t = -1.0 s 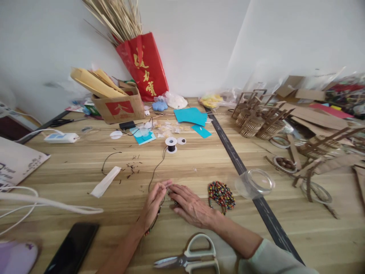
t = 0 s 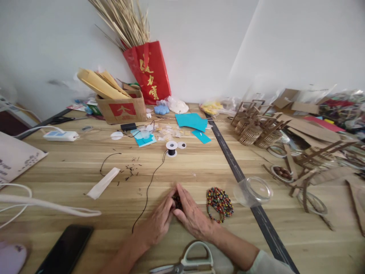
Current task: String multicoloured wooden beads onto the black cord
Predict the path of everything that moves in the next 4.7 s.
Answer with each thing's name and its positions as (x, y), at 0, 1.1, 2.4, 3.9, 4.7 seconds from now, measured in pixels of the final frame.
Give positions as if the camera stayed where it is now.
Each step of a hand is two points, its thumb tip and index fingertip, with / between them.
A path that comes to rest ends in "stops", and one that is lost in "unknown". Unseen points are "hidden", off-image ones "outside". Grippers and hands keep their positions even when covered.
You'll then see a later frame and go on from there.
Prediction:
black cord with threaded beads: (133, 227) (146, 239) (134, 226) stops
left hand: (176, 213)/(179, 208) (169, 199)/(167, 204) (173, 210)/(171, 215) stops
right hand: (173, 215)/(178, 186) (185, 194)/(187, 198) (180, 206)/(178, 207) (179, 212)/(177, 212) (178, 212)/(176, 213)

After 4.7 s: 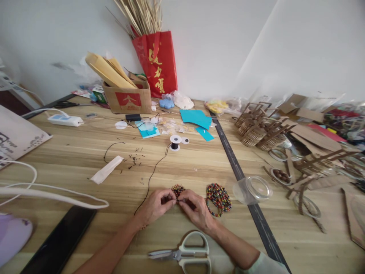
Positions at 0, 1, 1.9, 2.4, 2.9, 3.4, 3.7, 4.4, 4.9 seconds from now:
black cord with threaded beads: (136, 212) (136, 212) (136, 212) (138, 210) (138, 210) (138, 210) (144, 224) stops

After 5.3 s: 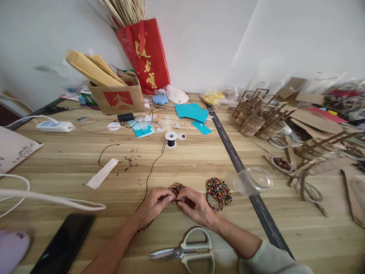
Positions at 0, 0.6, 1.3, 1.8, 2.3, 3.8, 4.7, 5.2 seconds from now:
left hand: (174, 196)/(175, 203) (175, 203)/(174, 206) (173, 196)/(175, 200) (175, 203)/(175, 204) (173, 197)/(172, 200) (172, 193)/(170, 194) (173, 198)/(173, 201) (173, 200)/(174, 203)
right hand: (179, 202)/(176, 203) (178, 203)/(177, 203) (180, 203)/(177, 206) (178, 203)/(177, 205) (185, 191)/(181, 191) (174, 202)/(170, 202) (179, 198)/(176, 197) (179, 200)/(176, 199)

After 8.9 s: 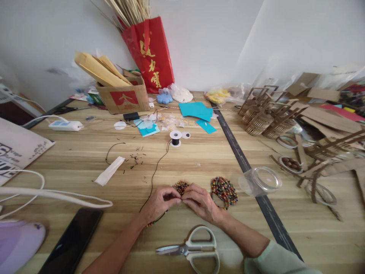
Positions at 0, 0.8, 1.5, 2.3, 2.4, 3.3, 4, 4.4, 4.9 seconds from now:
left hand: (180, 201)/(180, 202) (179, 191)/(178, 192) (180, 197)/(181, 201) (178, 193)/(178, 195) (178, 193)/(178, 195) (178, 195)/(178, 198) (179, 196)/(179, 199) stops

